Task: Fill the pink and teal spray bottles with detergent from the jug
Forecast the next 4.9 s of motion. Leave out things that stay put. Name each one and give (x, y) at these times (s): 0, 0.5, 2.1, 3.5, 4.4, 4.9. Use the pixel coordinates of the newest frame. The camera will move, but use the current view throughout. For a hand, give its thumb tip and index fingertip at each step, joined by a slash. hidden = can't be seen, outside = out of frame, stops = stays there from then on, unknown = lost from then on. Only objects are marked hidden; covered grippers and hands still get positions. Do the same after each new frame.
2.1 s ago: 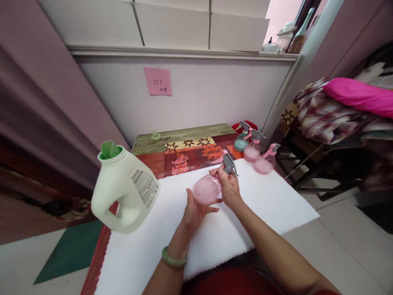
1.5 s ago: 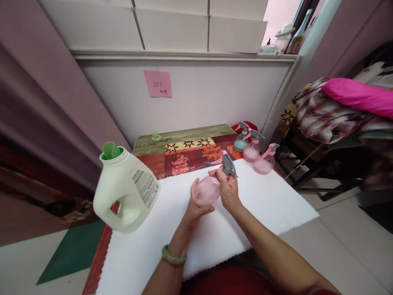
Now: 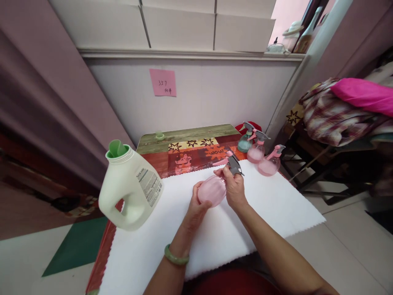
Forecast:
translucent pink spray bottle: (212, 190) (209, 199) (209, 188) (287, 181) stops
grey and pink trigger spray head: (233, 165) (226, 172) (218, 163) (300, 162) stops
left hand: (209, 201)/(204, 182) (195, 186)/(218, 197) (206, 191)/(213, 178) (213, 193)/(213, 193) (234, 204)/(223, 179) (231, 195)/(219, 174)
right hand: (225, 167)/(220, 174) (214, 179)/(208, 179) (203, 199)/(212, 178) (285, 185)/(311, 181) (228, 176)/(217, 160) (240, 189)/(221, 167)

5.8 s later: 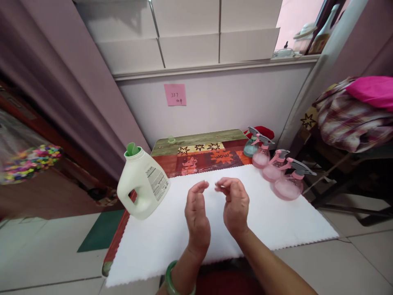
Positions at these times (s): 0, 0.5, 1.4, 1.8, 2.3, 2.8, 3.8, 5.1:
left hand: (200, 194)/(204, 182) (226, 212)/(224, 201) (209, 193)/(210, 179) (194, 182)/(192, 170) (205, 186)/(197, 164) (203, 190)/(197, 166) (205, 188)/(201, 161) (138, 187)/(132, 190)
right hand: (233, 183)/(222, 187) (211, 190)/(217, 211) (214, 189)/(210, 173) (204, 207)/(196, 184) (217, 177)/(220, 157) (221, 180)/(220, 160) (222, 180)/(218, 157) (221, 196)/(223, 200)

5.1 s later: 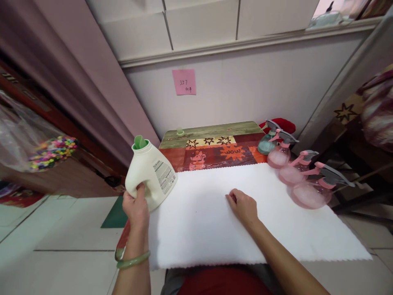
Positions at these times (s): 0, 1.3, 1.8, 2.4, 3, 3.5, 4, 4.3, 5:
translucent pink spray bottle: (311, 194) (307, 190) (287, 184) (243, 202) (225, 178) (229, 173) (226, 182) (228, 175) (235, 187)
grey and pink trigger spray head: (330, 175) (327, 173) (323, 146) (228, 140) (208, 129) (204, 129) (218, 136) (208, 129) (226, 148)
pale green detergent jug: (151, 175) (191, 138) stops
left hand: (145, 183)/(139, 184) (191, 195)/(187, 188) (221, 195)/(223, 190) (224, 154)/(240, 164) (218, 141)/(224, 144) (213, 146)/(212, 140) (221, 150)/(222, 143) (215, 146)/(214, 139) (237, 164)/(231, 155)
right hand: (230, 195)/(232, 200) (291, 187)/(326, 188) (287, 195)/(291, 173) (263, 190)/(211, 207) (253, 168)/(203, 183) (242, 185)/(222, 169) (240, 169)/(209, 187) (234, 192)/(227, 168) (249, 181)/(223, 184)

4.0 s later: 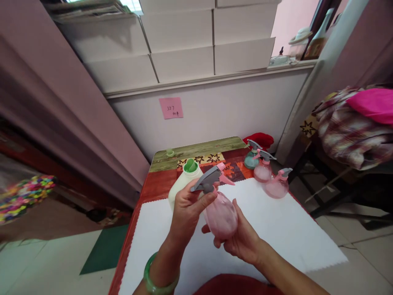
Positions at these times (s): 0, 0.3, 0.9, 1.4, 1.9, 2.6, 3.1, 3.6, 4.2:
translucent pink spray bottle: (221, 216) (222, 210) (229, 220) (231, 217) (229, 218) (238, 218) (234, 227) (243, 221) (251, 214)
grey and pink trigger spray head: (211, 178) (201, 175) (219, 189) (213, 182) (211, 183) (209, 189) (225, 198) (245, 189) (257, 180)
pale green detergent jug: (185, 184) (185, 184) (185, 184) (185, 184) (185, 184) (185, 184) (185, 184) (191, 191) (197, 187)
left hand: (215, 192)/(214, 183) (209, 188)/(207, 179) (229, 207)/(223, 196) (224, 207)/(214, 188) (222, 203)/(215, 190) (219, 206)/(211, 182) (225, 218)/(229, 185) (191, 184)/(189, 161) (199, 168)/(187, 157)
right hand: (232, 197)/(206, 219) (230, 228)/(221, 198) (241, 209)/(219, 212) (242, 224)/(223, 203) (242, 218)/(221, 206) (238, 237)/(239, 199) (243, 206)/(215, 221) (254, 205)/(229, 217) (260, 203)/(234, 215)

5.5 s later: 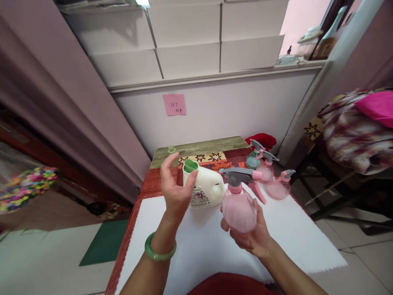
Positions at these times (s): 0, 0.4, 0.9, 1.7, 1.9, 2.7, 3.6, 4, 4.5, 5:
translucent pink spray bottle: (239, 210) (229, 216) (226, 213) (233, 169) (227, 164) (217, 161) (216, 159) (214, 159) (213, 159) (211, 156)
grey and pink trigger spray head: (240, 176) (221, 182) (181, 161) (154, 209) (157, 209) (158, 208) stops
left hand: (195, 170)/(180, 156) (226, 196)/(228, 190) (197, 176)/(190, 168) (156, 212)/(157, 209) (159, 214)/(160, 212) stops
right hand: (252, 197)/(225, 210) (242, 200)/(215, 217) (238, 226)/(220, 198) (231, 180)/(238, 157) (226, 177)/(233, 153) (218, 175)/(222, 148) (219, 173)/(219, 144) (218, 171)/(217, 143) (218, 171)/(215, 142) (217, 168)/(208, 139)

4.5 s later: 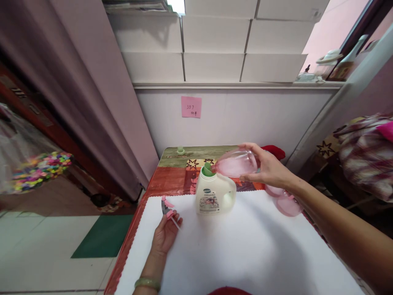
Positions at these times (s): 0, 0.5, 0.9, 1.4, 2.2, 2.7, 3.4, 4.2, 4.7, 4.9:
translucent pink spray bottle: (236, 164) (235, 161) (233, 157) (224, 151) (219, 151) (219, 151) (220, 151) (223, 150) (229, 150) (236, 155)
right hand: (240, 177)/(238, 148) (241, 174)/(233, 144) (240, 170)/(228, 135) (231, 161)/(214, 135) (227, 159)/(206, 134) (228, 159)/(206, 135) (228, 159)/(206, 135) (231, 158)/(211, 133) (237, 163)/(226, 132) (242, 169)/(242, 138)

